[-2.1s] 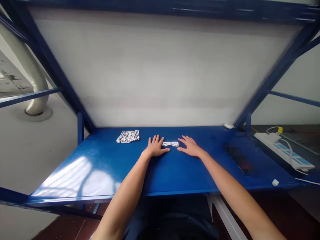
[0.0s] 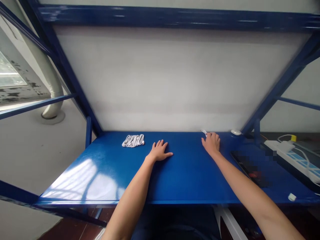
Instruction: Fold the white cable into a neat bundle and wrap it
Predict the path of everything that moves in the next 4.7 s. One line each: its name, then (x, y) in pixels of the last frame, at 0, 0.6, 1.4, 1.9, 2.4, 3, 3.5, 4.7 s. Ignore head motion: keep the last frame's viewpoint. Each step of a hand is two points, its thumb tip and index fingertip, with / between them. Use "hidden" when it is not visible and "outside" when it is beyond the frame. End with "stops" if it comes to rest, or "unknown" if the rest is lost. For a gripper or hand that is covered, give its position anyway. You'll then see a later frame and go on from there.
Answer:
white folded cable: (141, 139) (142, 139) (151, 140) (178, 152) (178, 152) (179, 152) (181, 152) (175, 150)
left hand: (173, 153)/(167, 142) (156, 142)/(150, 142) (162, 143)/(156, 142) (174, 149)/(177, 147) (174, 153)/(176, 150) (174, 149)/(174, 150) (173, 154)/(176, 154) (148, 148)/(150, 147)
right hand: (204, 137)/(206, 135) (190, 147)/(189, 145) (190, 146)/(190, 146) (183, 150)/(182, 149) (182, 151)/(181, 153) (183, 151)/(182, 154) (186, 150)/(186, 153) (202, 149)/(203, 151)

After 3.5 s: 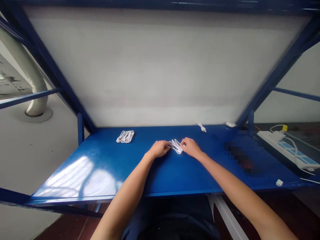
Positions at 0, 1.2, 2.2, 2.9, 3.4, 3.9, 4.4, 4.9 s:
white folded cable: (176, 146) (170, 144) (169, 143) (163, 148) (163, 151) (164, 144) (164, 141) (164, 141)
left hand: (169, 148)/(172, 148) (144, 143)/(145, 142) (138, 143)/(138, 144) (161, 145)/(161, 145) (166, 148)/(162, 150) (163, 147)/(163, 146) (164, 138)/(164, 139) (162, 134)/(164, 139)
right hand: (182, 144)/(182, 147) (197, 142)/(198, 144) (205, 142)/(204, 143) (165, 148)/(165, 142) (166, 147)/(163, 145) (166, 142)/(166, 143) (168, 139)/(167, 139) (169, 137)/(168, 138)

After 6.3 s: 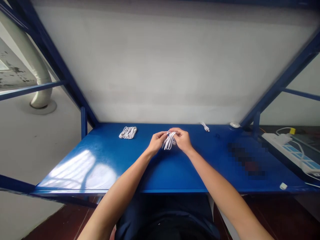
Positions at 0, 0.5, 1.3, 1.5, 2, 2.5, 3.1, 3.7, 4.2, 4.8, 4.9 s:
white folded cable: (170, 140) (168, 142) (169, 138) (168, 139) (167, 140) (166, 142) (164, 140) (163, 139) (163, 139) (169, 138) (169, 138)
left hand: (169, 133)/(171, 133) (169, 134)/(171, 136) (173, 140)/(171, 133) (173, 141)/(171, 133) (169, 135)/(171, 132) (169, 135)/(174, 136) (164, 129)/(164, 133) (155, 124)/(157, 127) (159, 127)/(161, 129) (175, 143)/(174, 133) (174, 141)/(174, 134)
right hand: (173, 133)/(169, 131) (171, 136)/(167, 136) (172, 136)/(171, 132) (170, 137)/(170, 134) (169, 135)/(170, 135) (170, 138)/(166, 136) (168, 139)/(166, 138) (171, 136)/(168, 135) (172, 137)/(166, 136) (172, 135)/(170, 133) (172, 135)/(170, 133)

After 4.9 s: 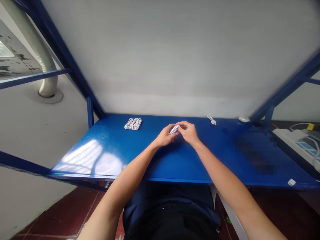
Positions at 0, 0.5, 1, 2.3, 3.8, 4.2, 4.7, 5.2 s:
small black twist tie: (226, 130) (226, 130) (226, 130) (227, 129) (184, 125) (181, 128) (180, 129) (179, 130)
left hand: (180, 133)/(179, 126) (177, 139)/(176, 134) (179, 136)/(175, 134) (179, 136)/(176, 140) (179, 126)/(177, 134) (175, 123)/(175, 131) (177, 125)/(177, 133) (179, 127)/(174, 136)
right hand: (178, 127)/(175, 125) (175, 128)/(174, 133) (179, 124)/(176, 131) (228, 132)/(225, 133) (183, 124)/(183, 125) (180, 129)/(180, 130) (181, 130)/(179, 131) (179, 133)/(177, 135)

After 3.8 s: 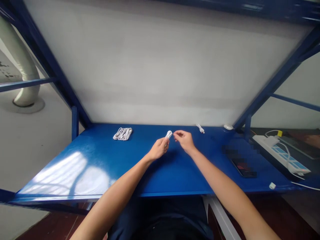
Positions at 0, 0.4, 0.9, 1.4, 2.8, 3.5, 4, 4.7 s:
white folded cable: (167, 137) (164, 136) (166, 136) (167, 138) (168, 143) (171, 146) (171, 145) (168, 143)
small black twist tie: (174, 135) (171, 138) (169, 140) (168, 141) hidden hidden hidden hidden
left hand: (169, 136)/(168, 144) (165, 133)/(166, 141) (167, 135)/(168, 143) (169, 137)/(165, 146) (170, 143)/(168, 149) (172, 150)/(169, 150) (171, 148)/(168, 148) (165, 148)/(165, 148)
right hand: (173, 134)/(173, 134) (170, 139)/(170, 139) (171, 140)/(169, 141) (169, 143)/(168, 145) (171, 142)/(168, 142) (172, 147)/(171, 147) (173, 143)/(175, 145) (169, 144)/(168, 145)

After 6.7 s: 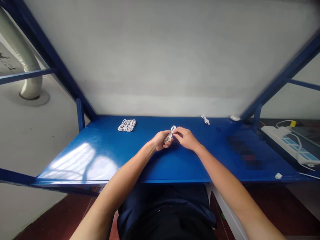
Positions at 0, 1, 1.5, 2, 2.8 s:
left hand: (171, 131)/(173, 135) (174, 130)/(173, 134) (173, 132)/(171, 137) (174, 134)/(173, 137) (167, 134)/(167, 132)
right hand: (175, 134)/(172, 136) (173, 133)/(174, 136) (174, 135)/(173, 138) (178, 132)/(177, 127) (177, 133)/(176, 133)

